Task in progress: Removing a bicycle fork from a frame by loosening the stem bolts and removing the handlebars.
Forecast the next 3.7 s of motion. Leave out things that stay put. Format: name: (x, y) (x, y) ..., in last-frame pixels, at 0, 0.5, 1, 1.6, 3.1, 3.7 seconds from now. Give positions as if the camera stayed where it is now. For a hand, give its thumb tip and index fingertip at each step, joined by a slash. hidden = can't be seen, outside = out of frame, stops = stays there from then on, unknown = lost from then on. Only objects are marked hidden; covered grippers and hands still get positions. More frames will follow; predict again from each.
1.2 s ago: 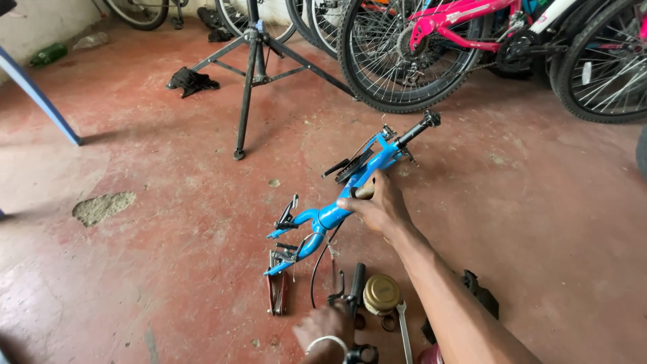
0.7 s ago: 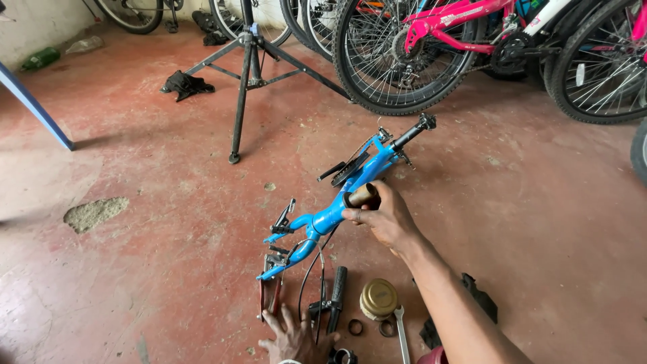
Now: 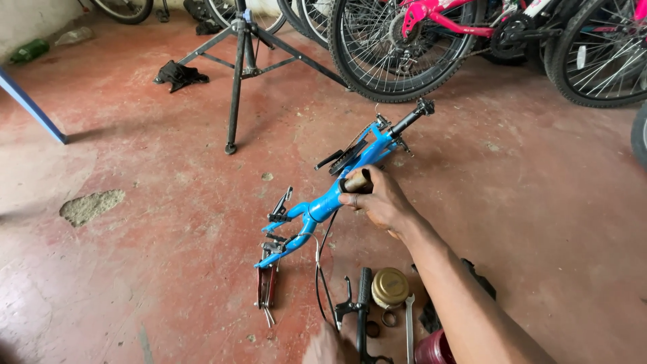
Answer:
blue bicycle frame with fork: (331, 200) (336, 198) (359, 179) (341, 209) (314, 223) (317, 219)
left hand: (347, 325)/(326, 316) (318, 200)/(319, 237) (351, 209)/(357, 236) (363, 254)/(331, 234) (344, 253)/(318, 252) (344, 235)/(311, 223)
right hand: (339, 197)/(349, 178) (349, 188)/(356, 176) (359, 156)/(353, 144) (347, 193)/(331, 179) (294, 214)/(321, 194) (307, 211)/(317, 183)

